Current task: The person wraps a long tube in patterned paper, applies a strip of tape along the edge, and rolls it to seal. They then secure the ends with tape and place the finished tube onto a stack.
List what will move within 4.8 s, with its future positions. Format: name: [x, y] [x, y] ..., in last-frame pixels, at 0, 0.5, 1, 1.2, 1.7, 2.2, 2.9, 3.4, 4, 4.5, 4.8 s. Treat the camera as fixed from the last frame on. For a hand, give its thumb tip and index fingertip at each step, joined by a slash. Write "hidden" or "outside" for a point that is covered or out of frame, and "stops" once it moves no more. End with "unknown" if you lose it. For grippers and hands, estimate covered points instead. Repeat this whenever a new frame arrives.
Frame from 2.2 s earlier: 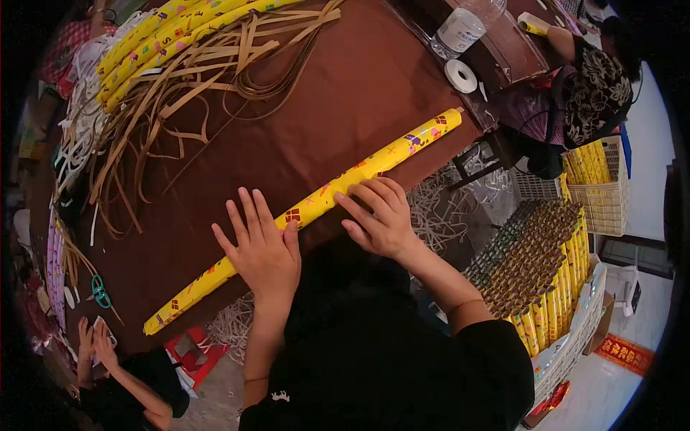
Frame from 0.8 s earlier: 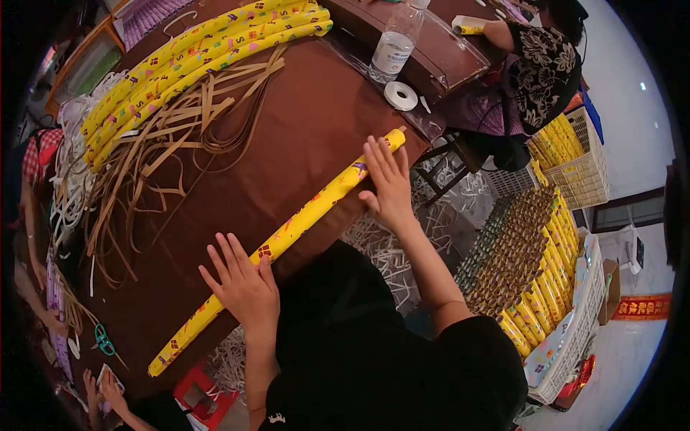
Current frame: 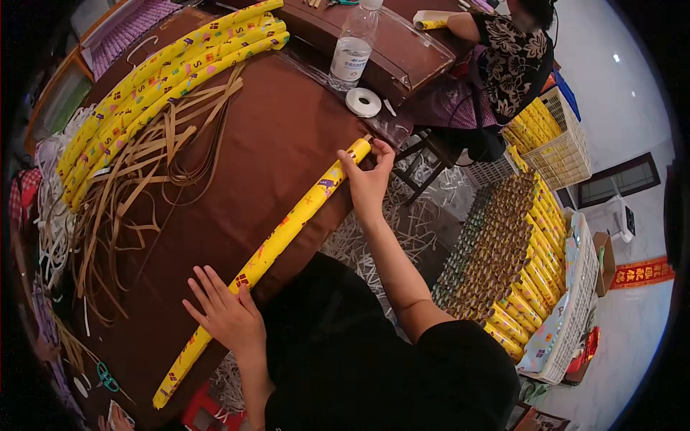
long tube wrapped in yellow patterned paper: [267, 253] [266, 255] [259, 261] [251, 271] [259, 262] [262, 259] [260, 261] [225, 308] [203, 338] [205, 344] [212, 339]
right hand: [342, 152]/[372, 143] [367, 151]/[382, 143] [381, 130]/[380, 130] [374, 148]/[381, 132] [361, 145]/[375, 134] [363, 146]/[377, 135] [357, 147]/[375, 138] [272, 258]/[253, 228] [284, 252]/[265, 225] [188, 397]/[169, 392] [187, 402]/[173, 396]

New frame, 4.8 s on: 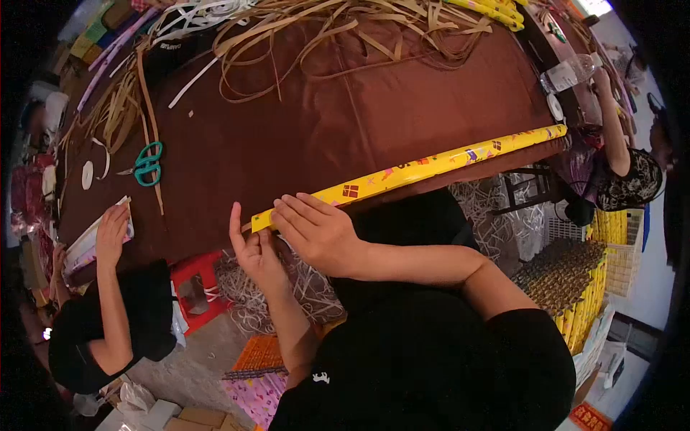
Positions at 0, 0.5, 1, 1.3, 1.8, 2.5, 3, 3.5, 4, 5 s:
long tube wrapped in yellow patterned paper: [418, 169] [410, 174] [415, 173] [411, 173] [418, 172] [419, 172] [427, 170] [444, 165] [459, 158] [468, 157]
left hand: [263, 222]/[234, 204] [244, 235]/[224, 210] [261, 224]/[224, 206] [262, 225]/[227, 205] [261, 224]/[227, 203] [258, 224]/[228, 201] [262, 226]/[228, 201] [259, 220]/[228, 199] stops
right hand: [291, 231]/[279, 212] [290, 238]/[278, 218] [292, 254]/[276, 210] [339, 245]/[332, 197] [292, 280]/[266, 225] [338, 262]/[325, 215] [413, 216]/[434, 166] [420, 211]/[434, 160] [523, 155]/[546, 135] [540, 151]/[548, 117]

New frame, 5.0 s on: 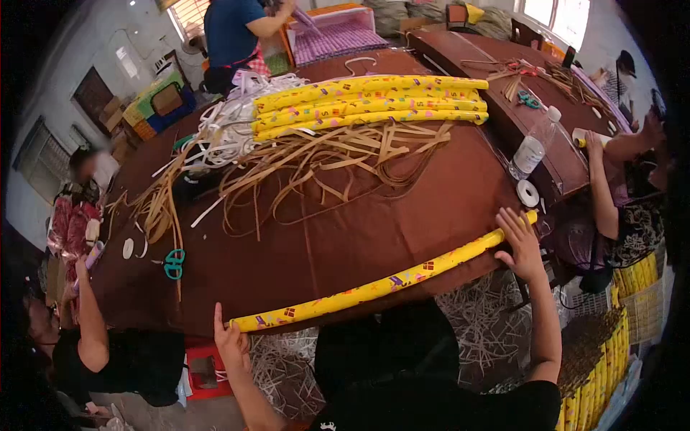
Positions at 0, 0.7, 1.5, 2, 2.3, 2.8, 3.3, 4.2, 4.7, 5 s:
long tube wrapped in yellow patterned paper: [392, 283] [340, 312] [420, 308] [329, 297] [344, 272] [289, 289] [300, 276] [389, 267] [432, 277] [413, 259]
left hand: [233, 320]/[217, 305] [220, 293]/[176, 280] [347, 321]/[348, 267] [204, 255]/[216, 248] [138, 243]/[145, 241] [142, 258]/[148, 262] [140, 261]/[145, 264] [311, 260]/[322, 265] [417, 282]/[410, 281] [334, 220]/[345, 227]
right hand: [492, 256]/[499, 215] [473, 337]/[480, 326] [460, 342]/[464, 331] [490, 325]/[502, 307] [497, 276]/[557, 231] [482, 301]/[486, 223] [464, 271]/[467, 222] [544, 295]/[530, 285] [506, 299]/[498, 301] [527, 283]/[517, 264]

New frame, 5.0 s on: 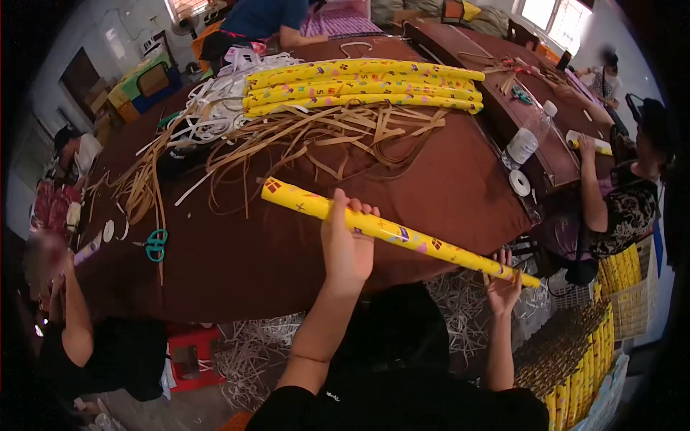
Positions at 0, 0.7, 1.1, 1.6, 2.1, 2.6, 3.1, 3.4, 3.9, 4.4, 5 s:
long tube wrapped in yellow patterned paper: [410, 239] [433, 228] [427, 225] [382, 199] [361, 201] [358, 198] [384, 196] [390, 196] [378, 196] [394, 211] [437, 241]
left hand: [335, 193]/[346, 202] [338, 201]/[336, 185] [324, 201]/[338, 193] [265, 180]/[266, 164] [246, 187]/[255, 190] [225, 192]/[253, 177] [245, 176]/[269, 169] [248, 178]/[271, 171] [247, 181]/[256, 167] [260, 170]/[278, 155] [447, 225]/[449, 173]
right hand: [519, 269]/[509, 251] [547, 257]/[538, 252] [526, 251]/[532, 241] [492, 223]/[498, 212] [445, 207]/[448, 200] [448, 208]/[449, 197] [472, 207]/[463, 198] [475, 208]/[464, 199] [472, 208]/[458, 192] [515, 254]/[504, 225] [478, 283]/[461, 280]

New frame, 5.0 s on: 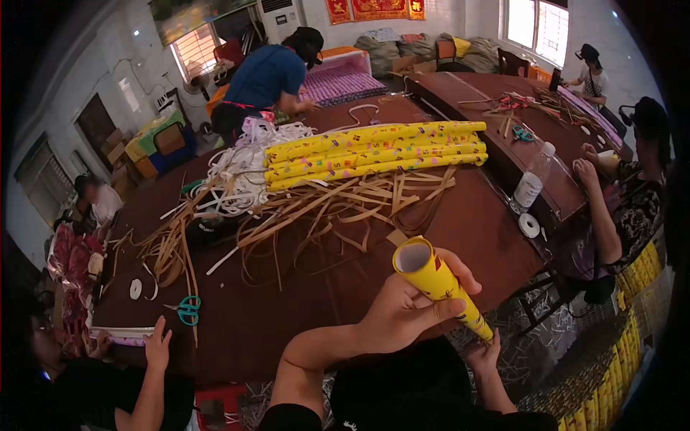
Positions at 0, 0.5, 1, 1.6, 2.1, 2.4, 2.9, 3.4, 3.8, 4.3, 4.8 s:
long tube wrapped in yellow patterned paper: [455, 300] [460, 309] [498, 285] [513, 288] [484, 347] [488, 349] [596, 349] [606, 336] [619, 339] [625, 362] [621, 367]
left hand: [458, 303]/[458, 262] [470, 316]/[476, 287] [407, 210]/[400, 212] [406, 219]/[418, 211] [389, 209]/[397, 210] [411, 210]/[422, 204] [504, 368]/[537, 333] [565, 285]/[567, 263] [536, 325]/[538, 324] [495, 350]/[494, 351] [489, 351]/[491, 352]
right hand: [498, 326]/[482, 326] [487, 330]/[475, 329] [551, 323]/[551, 318] [562, 316]/[557, 317] [492, 364]/[521, 342] [486, 373]/[496, 358] [604, 341]/[596, 340] [608, 333]/[606, 334] [629, 346]/[619, 353] unknown

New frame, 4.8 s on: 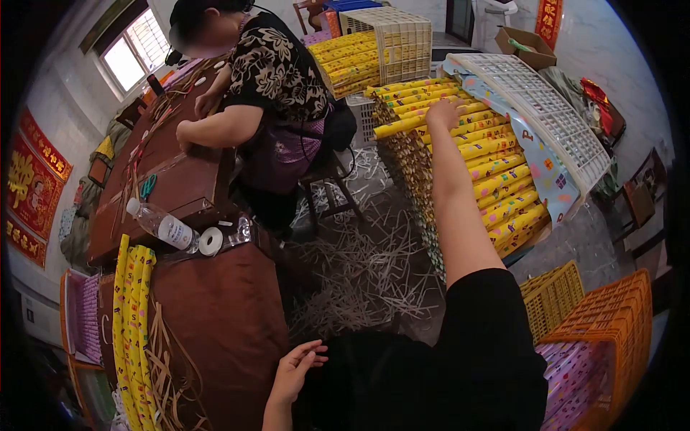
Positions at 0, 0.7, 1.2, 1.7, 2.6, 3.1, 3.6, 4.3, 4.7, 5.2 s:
left hand: [313, 350]/[319, 341] [315, 353]/[322, 343] [317, 367]/[329, 352] [317, 402]/[329, 388] [304, 405]/[314, 389] [235, 425]/[238, 411] [208, 427]/[206, 417] outside/[198, 429] stops
right hand: [433, 102]/[450, 101] [385, 152]/[382, 130] [399, 161]/[389, 137] [408, 162]/[404, 142] [339, 170]/[334, 153] [190, 399]/[184, 399] [202, 428]/[203, 427] outside [187, 424]/outside outside

